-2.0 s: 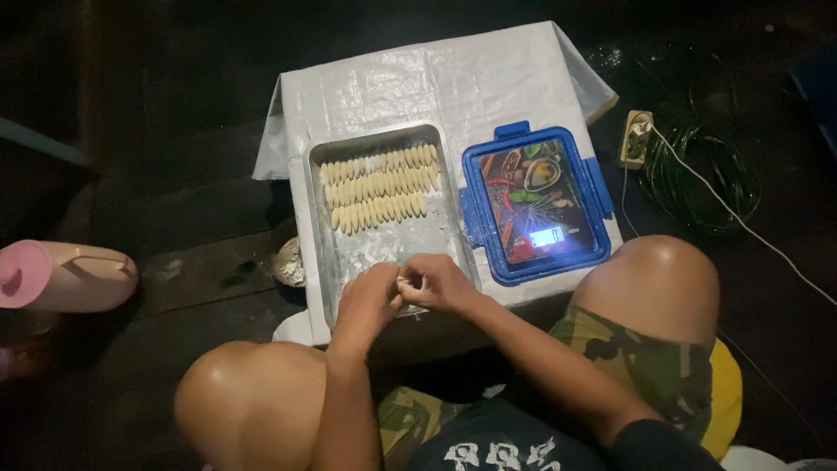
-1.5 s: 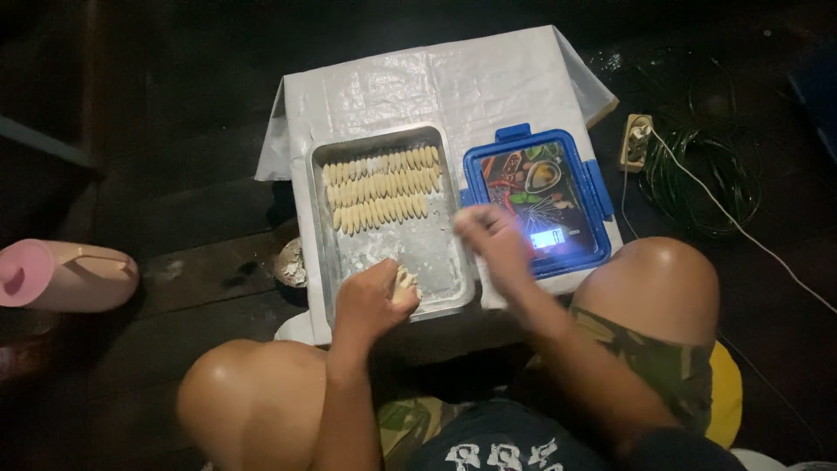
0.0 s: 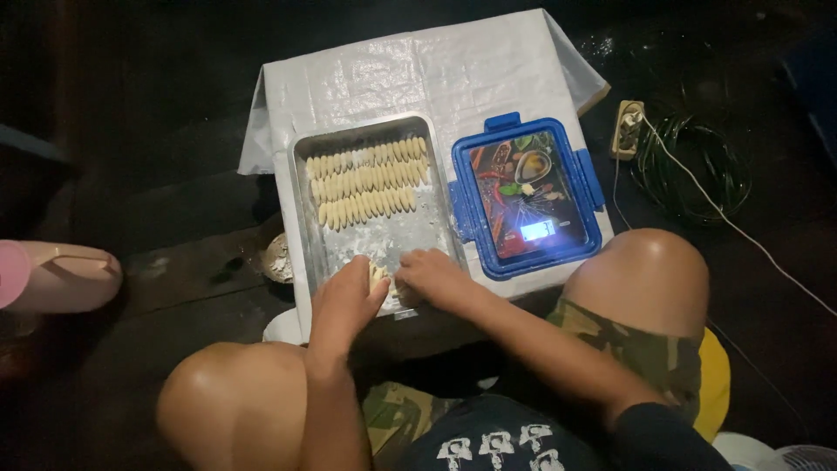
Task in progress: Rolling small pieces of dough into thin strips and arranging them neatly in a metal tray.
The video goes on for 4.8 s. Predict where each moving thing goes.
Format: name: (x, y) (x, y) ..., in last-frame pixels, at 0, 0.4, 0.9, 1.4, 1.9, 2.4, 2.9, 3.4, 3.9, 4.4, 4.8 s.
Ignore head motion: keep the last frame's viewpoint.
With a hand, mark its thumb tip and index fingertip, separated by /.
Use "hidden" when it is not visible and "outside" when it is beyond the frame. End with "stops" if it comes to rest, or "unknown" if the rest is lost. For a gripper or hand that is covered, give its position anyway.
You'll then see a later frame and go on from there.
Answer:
small dough piece: (527, 190) (527, 190) (527, 190) (527, 190) (527, 190) (527, 190) (527, 190) (495, 216) (460, 245) (443, 261) (430, 275)
small dough piece: hidden (397, 279) (480, 195) (481, 218) (441, 265) (444, 268) (541, 180) hidden hidden hidden hidden
left hand: (386, 281)/(368, 280) (385, 282)/(368, 282) (396, 290)/(382, 288) (419, 276)/(405, 269) (446, 269)/(440, 268) (443, 268)/(437, 275) (407, 267)/(402, 272) (400, 287)/(400, 287) (416, 255)/(412, 253) (419, 262)/(432, 265) (425, 269)/(441, 275)
right hand: (408, 283)/(407, 281) (407, 286)/(411, 276) (487, 206)/(481, 196) (487, 226)/(482, 214) (448, 274)/(441, 257) (452, 274)/(450, 274) (544, 183)/(542, 181) (524, 194)/(538, 193) (458, 247)/(452, 244) (425, 272)/(420, 264) (430, 278)/(425, 264)

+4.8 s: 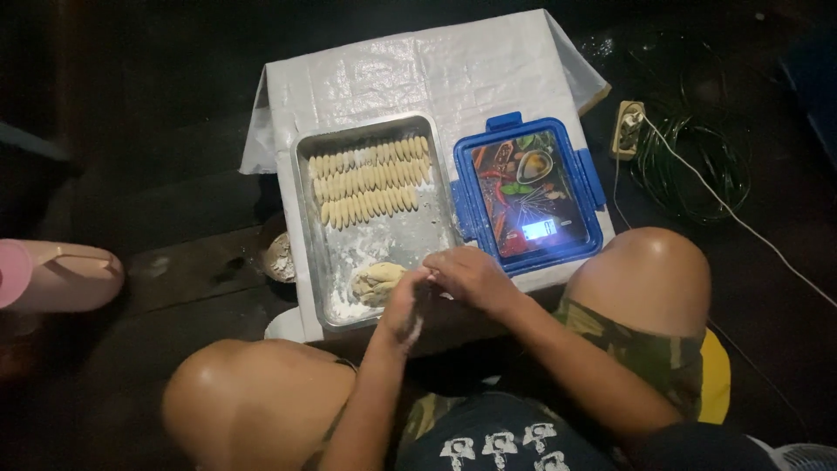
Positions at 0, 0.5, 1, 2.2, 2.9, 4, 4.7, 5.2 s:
left hand: (425, 268)/(441, 274) (433, 267)/(445, 276) (438, 266)/(451, 273) (444, 279)/(445, 283) (446, 274)/(451, 279) (439, 267)/(446, 279) (444, 274)/(441, 289) (438, 264)/(456, 287)
right hand: (430, 277)/(426, 263) (438, 277)/(426, 251) (442, 274)/(448, 265) (434, 290)/(426, 272) (437, 290)/(433, 271) (440, 278)/(438, 265) (438, 289)/(432, 273) (442, 279)/(443, 268)

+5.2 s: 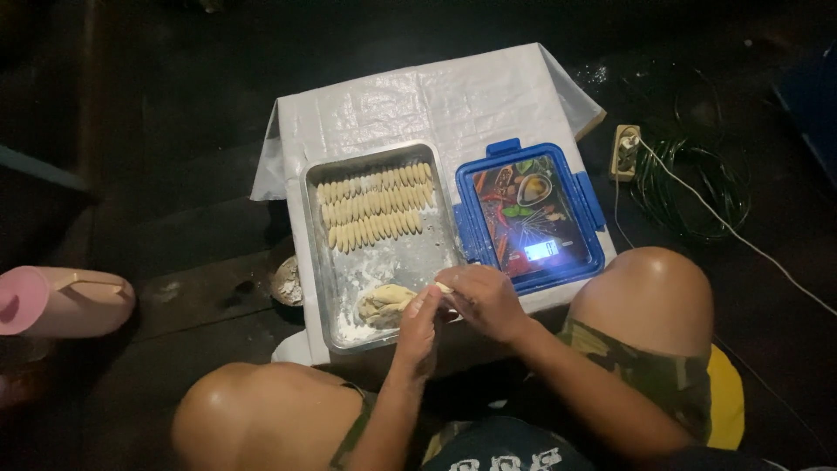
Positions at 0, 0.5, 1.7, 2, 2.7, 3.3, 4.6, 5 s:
left hand: (436, 280)/(453, 302) (437, 284)/(440, 299) (446, 286)/(448, 301) (426, 290)/(449, 300) (448, 301)/(449, 299) (428, 288)/(442, 290) (417, 291)/(466, 268) (477, 318)/(496, 305)
right hand: (439, 294)/(440, 284) (436, 304)/(426, 283) (439, 306)/(427, 282) (440, 302)/(429, 289) (439, 299)/(428, 288) (437, 299)/(425, 286) (430, 429)/(398, 338) (464, 387)/(448, 298)

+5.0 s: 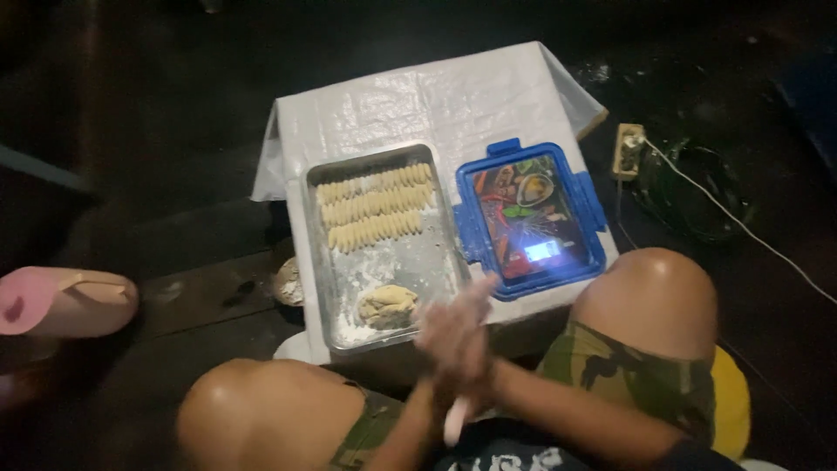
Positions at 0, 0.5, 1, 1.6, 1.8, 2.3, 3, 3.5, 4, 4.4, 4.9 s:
small dough piece: hidden hidden hidden hidden hidden (438, 306) (429, 292) (430, 289) (428, 280) (400, 275) (391, 276)
left hand: (476, 313)/(495, 300) (433, 303)/(470, 266) (488, 330)/(486, 277) (489, 307)/(488, 251) (433, 305)/(445, 257) (386, 282)/(443, 265) (418, 279)/(427, 266) (424, 276)/(422, 267) (440, 271)/(439, 283) (410, 271)/(413, 275) (402, 274)/(389, 263)
right hand: (463, 382)/(446, 293) (487, 306)/(500, 227) (517, 296)/(502, 224) (501, 303)/(493, 245) (475, 349)/(468, 285) (480, 281)/(481, 220) (432, 315)/(427, 289) (443, 296)/(440, 290) (448, 285)/(449, 282) (448, 285)/(449, 287) (433, 297)/(432, 283)

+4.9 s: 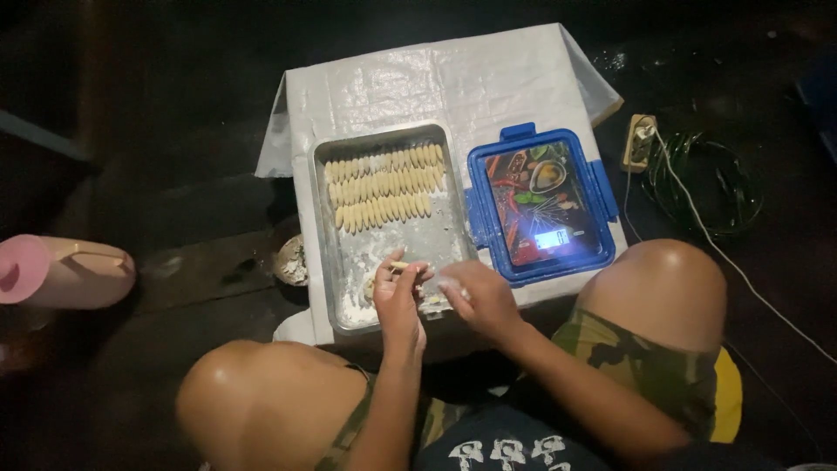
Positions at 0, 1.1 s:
left hand: (413, 264)/(399, 252) (405, 285)/(456, 263)
right hand: (444, 289)/(442, 274) (445, 307)/(438, 302)

